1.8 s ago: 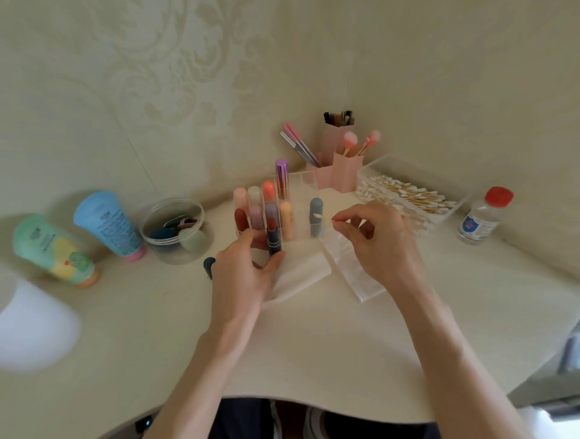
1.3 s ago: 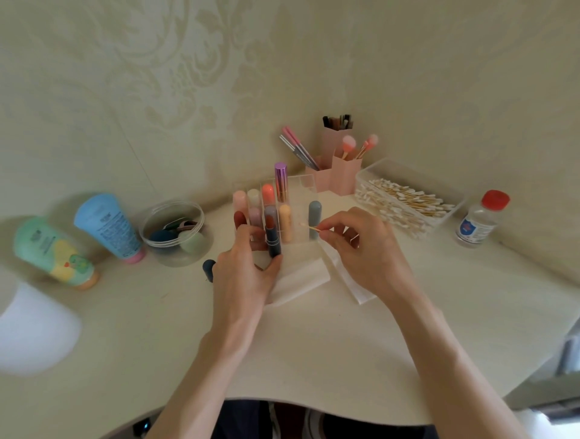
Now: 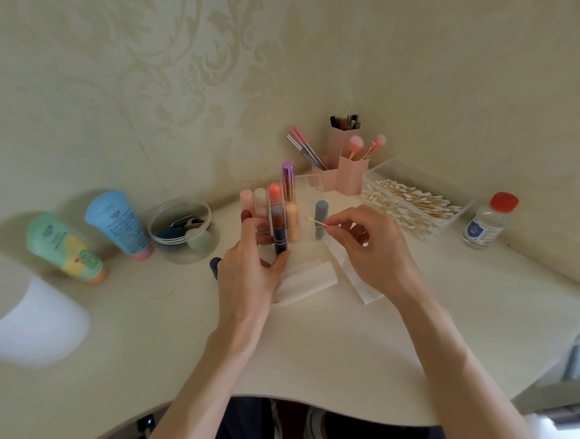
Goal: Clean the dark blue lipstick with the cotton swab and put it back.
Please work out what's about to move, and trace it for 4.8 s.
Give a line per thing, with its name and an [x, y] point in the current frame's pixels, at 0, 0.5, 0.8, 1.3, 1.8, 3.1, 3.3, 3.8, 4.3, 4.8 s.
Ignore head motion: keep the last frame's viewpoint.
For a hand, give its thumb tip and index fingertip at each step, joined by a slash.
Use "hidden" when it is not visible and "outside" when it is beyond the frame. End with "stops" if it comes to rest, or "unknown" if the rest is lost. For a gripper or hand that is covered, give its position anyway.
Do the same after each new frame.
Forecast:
dark blue lipstick cap: [215, 265] [218, 268] [240, 253] [248, 263] [245, 267] [242, 266] [244, 266] [244, 268] [238, 264] [255, 267]
cotton swab: [324, 225] [312, 233] [294, 239] [266, 261] [260, 270] [255, 269] [257, 264] [258, 265] [258, 274] [321, 246]
left hand: [289, 248]/[272, 226] [232, 276]/[223, 256] [234, 252]/[236, 250] [248, 266]/[253, 256] [251, 273]/[250, 258] [251, 275]/[248, 257] [252, 274]/[249, 258] [253, 274]/[250, 259] [250, 273]/[244, 252] [270, 282]/[261, 256]
right hand: [332, 228]/[326, 227] [316, 234]/[311, 231] [310, 238]/[304, 236] [291, 253]/[286, 252] [285, 260]/[283, 261] [282, 259]/[276, 270] [283, 256]/[280, 264] [286, 256]/[283, 257] [281, 265]/[277, 275] [339, 244]/[330, 241]

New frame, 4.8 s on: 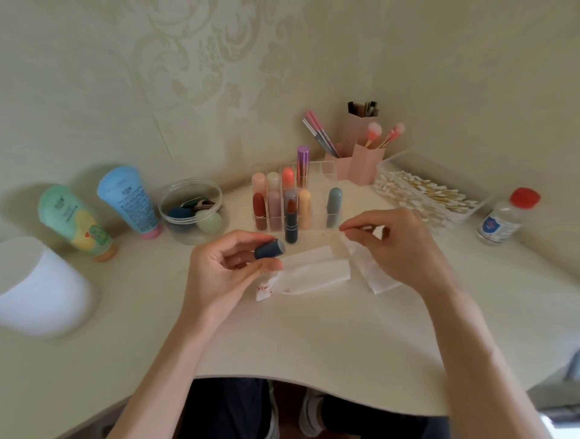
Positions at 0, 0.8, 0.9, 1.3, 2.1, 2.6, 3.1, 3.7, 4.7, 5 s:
dark blue lipstick: [291, 227] [291, 227] [291, 227] [291, 225] [250, 241] [255, 240] [256, 243] [258, 245] [256, 245] [263, 233]
dark blue lipstick cap: [269, 250] [253, 232] [249, 233] [231, 235] [215, 252] [218, 246] [209, 251] [209, 253] [218, 256] [219, 244]
cotton swab: [339, 231] hidden hidden hidden [364, 233] stops
left hand: [283, 266]/[274, 239] [254, 234]/[264, 236] [259, 239]/[261, 238] [250, 238]/[258, 245] [252, 237]/[253, 226] [243, 231]/[251, 216] [252, 231]/[251, 220] [255, 238]/[255, 230] [250, 239]/[255, 228] [258, 236]/[243, 213]
right hand: [353, 232]/[343, 229] [335, 230]/[335, 223] [306, 239]/[309, 227] [287, 238]/[299, 230] [267, 259]/[264, 256] [278, 255]/[261, 244] [267, 259]/[265, 247] [267, 260]/[267, 243] [271, 261]/[268, 255] [276, 248]/[271, 234]

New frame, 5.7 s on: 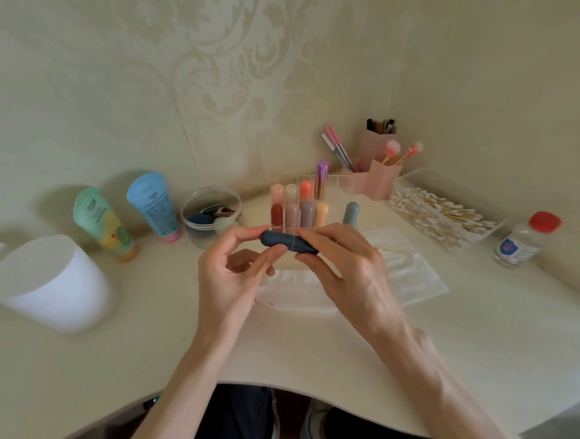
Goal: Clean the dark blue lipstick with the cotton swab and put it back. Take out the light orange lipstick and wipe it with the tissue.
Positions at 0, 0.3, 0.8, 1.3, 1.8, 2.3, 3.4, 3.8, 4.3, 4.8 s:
dark blue lipstick: [304, 245] [318, 239] [342, 217] [340, 232] [337, 225] stops
dark blue lipstick cap: [275, 239] [295, 225] [341, 199] [338, 211] stops
light orange lipstick: [321, 223] [321, 223] hidden hidden hidden [322, 242] [308, 243] [299, 242] [300, 242] [296, 233]
light orange lipstick cap: [322, 210] [322, 210] [323, 205] [324, 201] [324, 196] [301, 230] hidden hidden hidden hidden
left hand: [282, 247]/[266, 233] [304, 233]/[291, 213] [342, 205]/[344, 185] [333, 221]/[336, 200] [330, 209]/[326, 189] [321, 235]/[305, 228] [305, 251]/[301, 234] [294, 244]/[295, 234] [291, 239]/[293, 229] [304, 247]/[302, 231]
right hand: [307, 250]/[305, 230] [318, 244]/[319, 227] [375, 231]/[369, 214] [374, 232]/[370, 218] [359, 230]/[358, 214] [313, 245]/[320, 234] [304, 253]/[304, 238] [302, 255]/[294, 237] [303, 260]/[312, 243] [312, 246]/[301, 237]

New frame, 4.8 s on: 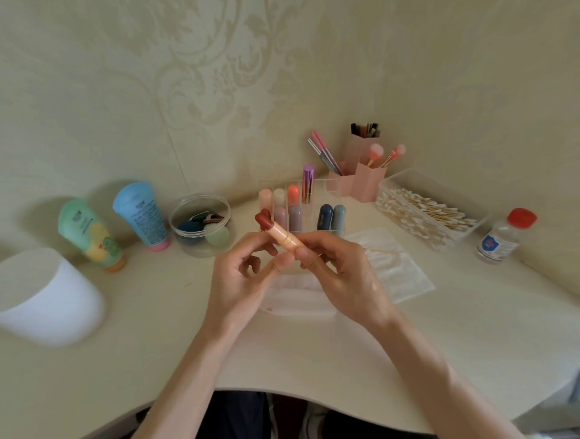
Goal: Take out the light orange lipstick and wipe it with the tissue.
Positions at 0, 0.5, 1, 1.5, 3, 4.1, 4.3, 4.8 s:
light orange lipstick: [284, 237] [226, 223] [228, 222] [265, 233] [289, 249] [292, 250] [290, 250] [287, 251]
folded white tissue with lipstick stains: [295, 295] [291, 296] [293, 291] [321, 269] [329, 285] [313, 284] [306, 284] [312, 289]
left hand: [292, 251]/[290, 235] [239, 234]/[237, 222] [231, 236]/[239, 232] [262, 252]/[268, 240] [286, 271]/[288, 262] [285, 270]/[293, 270] [282, 269]/[291, 266] [289, 279]/[282, 272]
right hand: [300, 249]/[289, 241] [274, 300]/[277, 285] [281, 296]/[287, 289] [321, 236]/[308, 252] [319, 262]/[307, 250] [303, 259]/[296, 255] [298, 257]/[293, 260] [293, 261]/[284, 266]

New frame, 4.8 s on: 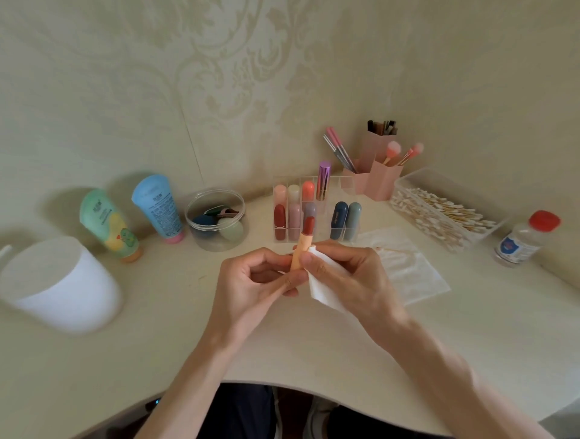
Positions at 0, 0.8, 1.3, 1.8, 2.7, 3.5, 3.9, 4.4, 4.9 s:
light orange lipstick: [303, 247] [319, 236] [317, 237] [320, 236] [313, 249] stops
folded white tissue with lipstick stains: [326, 286] [327, 283] [326, 283] [325, 281] [327, 279] [327, 279] [326, 278] [330, 274] [324, 278]
left hand: [304, 275]/[296, 268] [303, 264]/[306, 254] [308, 269]/[309, 255] [305, 267]/[304, 258] [311, 267]/[308, 266] [319, 270]/[301, 272] [309, 268]/[298, 258] [314, 266]/[302, 259] [312, 272]/[298, 265]
right hand: [308, 257]/[299, 262] [315, 245]/[308, 254] [312, 249]/[308, 251] [317, 247]/[308, 248] [319, 243]/[312, 247] [314, 246]/[309, 250] [316, 246]/[308, 249] [324, 239]/[310, 245] [317, 246]/[305, 246]

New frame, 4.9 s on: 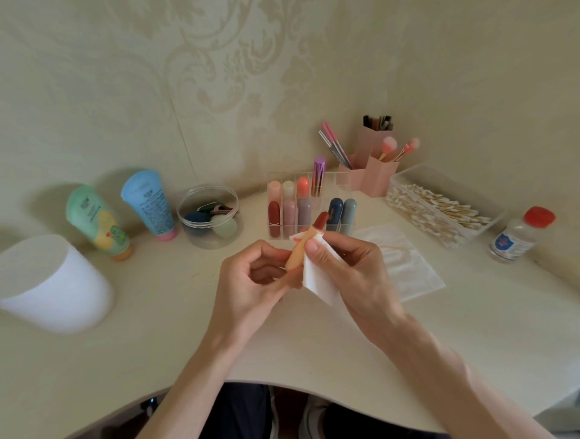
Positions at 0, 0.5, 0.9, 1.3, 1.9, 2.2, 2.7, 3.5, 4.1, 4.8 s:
light orange lipstick: [304, 246] [304, 248] [307, 242] [305, 239] [302, 243] [292, 237] [296, 239] [302, 245] [307, 238] [315, 232]
folded white tissue with lipstick stains: [319, 275] [320, 272] [312, 274] [319, 270] [324, 253] [335, 250] [310, 258] [312, 263] [322, 259] [327, 251]
left hand: [307, 270]/[292, 262] [313, 275]/[299, 266] [298, 263]/[306, 255] [292, 258]/[310, 256] [293, 262]/[312, 271] [289, 255]/[310, 262] [290, 257]/[310, 262] [307, 275]/[293, 275] [307, 271]/[298, 262] [303, 264]/[308, 258]
right hand: [311, 243]/[300, 243] [310, 242]/[302, 254] [309, 251]/[299, 259] [316, 242]/[305, 246] [327, 232]/[307, 242] [336, 227]/[322, 241] [314, 243]/[303, 236] [301, 249]/[297, 250] [307, 243]/[303, 245] [317, 238]/[307, 243]

